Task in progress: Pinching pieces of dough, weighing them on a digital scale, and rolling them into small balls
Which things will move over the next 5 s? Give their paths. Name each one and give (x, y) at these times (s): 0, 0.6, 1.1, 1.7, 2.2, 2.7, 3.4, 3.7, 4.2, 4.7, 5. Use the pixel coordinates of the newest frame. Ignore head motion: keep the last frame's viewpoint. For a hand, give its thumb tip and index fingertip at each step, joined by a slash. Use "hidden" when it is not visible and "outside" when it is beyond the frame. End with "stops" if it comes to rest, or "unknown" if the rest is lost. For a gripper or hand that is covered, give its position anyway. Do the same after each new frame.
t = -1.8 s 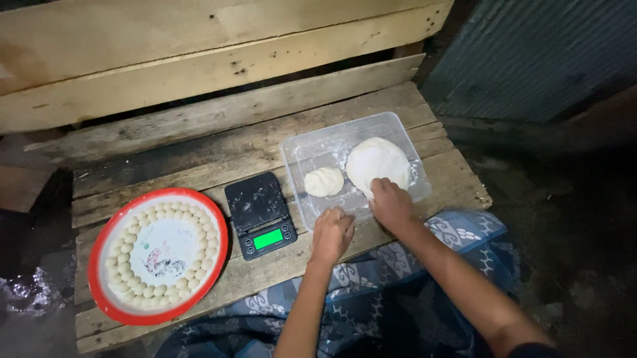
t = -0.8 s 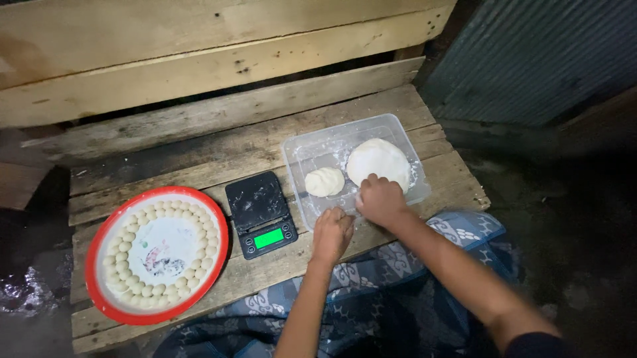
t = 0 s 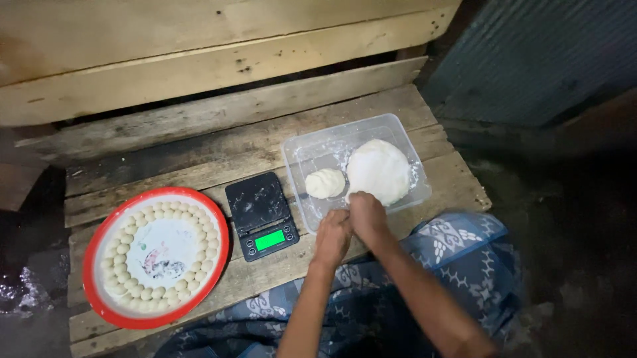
left hand: (351, 225)/(352, 227) (378, 211)/(367, 180) (364, 195)/(366, 183) (348, 238)/(346, 220) (346, 239)/(346, 225) stops
right hand: (356, 203)/(357, 207) (373, 193)/(372, 187) (376, 197)/(371, 194) (335, 166)/(334, 166) (368, 200)/(359, 193) (365, 196)/(367, 194) (371, 205)/(367, 197) (372, 197)/(376, 195) (368, 196)/(375, 185) (375, 193)/(378, 191) (369, 198)/(375, 192)

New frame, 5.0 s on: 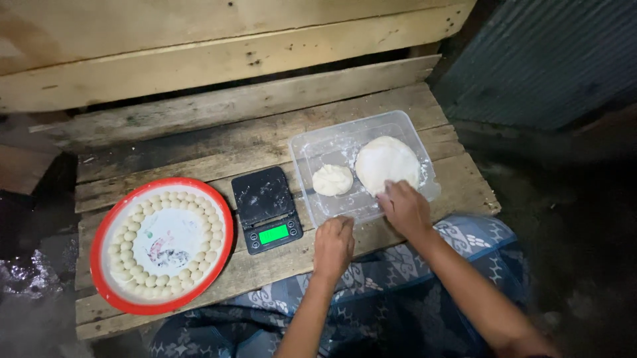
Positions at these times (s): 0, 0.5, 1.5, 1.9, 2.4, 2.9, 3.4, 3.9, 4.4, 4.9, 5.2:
left hand: (348, 234)/(353, 222) (349, 236)/(353, 222) (349, 236)/(351, 224) (348, 236)/(351, 224) (347, 233)/(351, 223) (347, 236)/(352, 225) (346, 236)/(352, 225) (373, 190)/(375, 175) (396, 175)/(388, 151) (398, 216)/(398, 183) (394, 202)/(380, 172)
right hand: (376, 195)/(383, 189) (378, 192)/(380, 194) (377, 198)/(379, 197) (373, 166)/(385, 149) (363, 176)/(362, 156) (372, 183)/(372, 161) (379, 189)/(378, 162) (389, 197)/(386, 177) (398, 165)/(408, 153) (377, 159)/(376, 140) (386, 149)/(381, 142)

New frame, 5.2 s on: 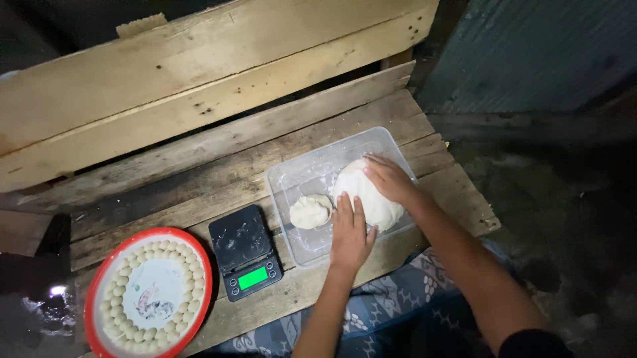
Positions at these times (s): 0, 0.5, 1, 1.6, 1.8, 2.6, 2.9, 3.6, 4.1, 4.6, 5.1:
left hand: (375, 228)/(356, 198) (358, 233)/(354, 235) (362, 237)/(356, 242) (361, 237)/(356, 241) (361, 237)/(356, 241) (361, 235)/(356, 241) (360, 237)/(354, 241) (360, 237)/(354, 242) (360, 237)/(354, 241) (359, 236)/(354, 241) (360, 246)/(354, 243)
right hand: (364, 170)/(361, 161) (374, 234)/(365, 189) (377, 222)/(366, 197) (378, 221)/(373, 201) (380, 225)/(380, 190) (360, 234)/(380, 212) (358, 190)/(377, 167) (367, 225)/(389, 206) (388, 221)/(382, 181) (382, 223)/(402, 205) (337, 223)/(343, 203)

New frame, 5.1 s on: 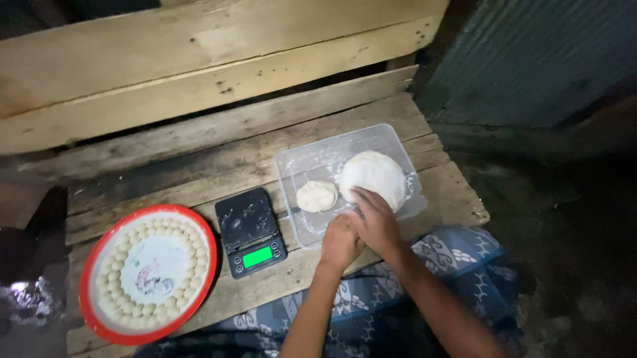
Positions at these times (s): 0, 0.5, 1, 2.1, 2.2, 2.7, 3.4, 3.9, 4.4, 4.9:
smaller white dough lump: (317, 196) (316, 202) (326, 198) (310, 185) (304, 174) (314, 189) (310, 191) (304, 198) (304, 195) (318, 210)
left hand: (362, 234)/(357, 231) (350, 237)/(346, 236) (350, 236)/(348, 238) (350, 237)/(349, 238) (351, 236)/(351, 236) (348, 231)/(349, 227) (351, 237)/(348, 240) stops
right hand: (345, 208)/(351, 189) (307, 210)/(310, 197) (312, 205)/(316, 183) (291, 188)/(295, 160) (284, 176)/(290, 146) (306, 209)/(310, 182) (297, 199)/(299, 185) (287, 205)/(293, 179) (284, 186)/(287, 168) (312, 218)/(314, 199)

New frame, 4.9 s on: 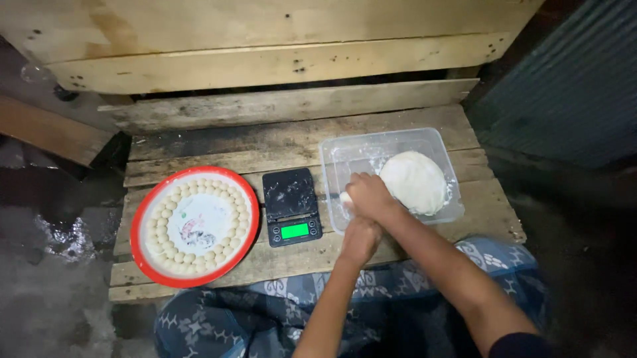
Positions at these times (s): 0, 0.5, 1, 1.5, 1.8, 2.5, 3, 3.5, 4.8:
smaller white dough lump: (354, 199) (369, 190) (350, 187) (349, 190) (356, 198) (362, 199) (356, 200) (349, 186) (352, 186)
left hand: (380, 231)/(380, 230) (370, 252)/(365, 222) (365, 253)/(364, 230) (362, 234)/(364, 226) (359, 232)/(360, 232) stops
right hand: (348, 206)/(353, 189) (377, 195)/(372, 181) (329, 173)/(344, 150) (329, 169)/(337, 149) (342, 208)/(347, 192) (367, 183)/(365, 176) (342, 208)/(346, 187) (326, 169)/(344, 150) (350, 180)/(356, 177)

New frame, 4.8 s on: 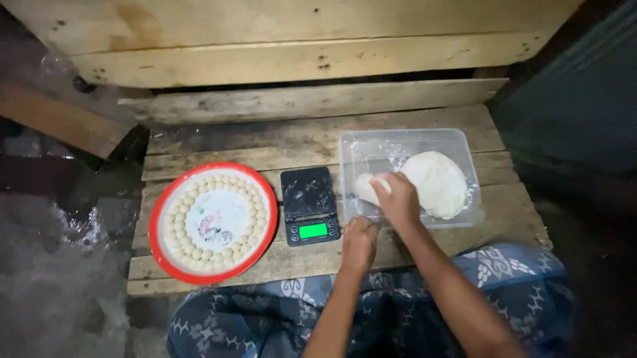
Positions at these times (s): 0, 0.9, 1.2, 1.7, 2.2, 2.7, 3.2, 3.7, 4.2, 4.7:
smaller white dough lump: (372, 188) (364, 180) (362, 187) (374, 197) (423, 205) (401, 242) (360, 270) (351, 271) (207, 224) (216, 215)
left hand: (376, 231)/(378, 232) (376, 234)/(378, 234) (375, 233)/(378, 233) (375, 232)/(379, 233) (361, 230)/(363, 224) (356, 238)/(346, 218) (354, 271)/(348, 252) (321, 272)/(339, 253) (225, 219)/(199, 216) (233, 208)/(200, 199)
right hand: (370, 182)/(376, 179) (335, 164)/(357, 135) (345, 182)/(364, 173) (369, 201)/(380, 189) (437, 199)/(431, 190) (416, 240)/(414, 226) (368, 282)/(382, 237) (362, 278)/(356, 260) (373, 269)/(387, 234) (373, 264)/(383, 234)

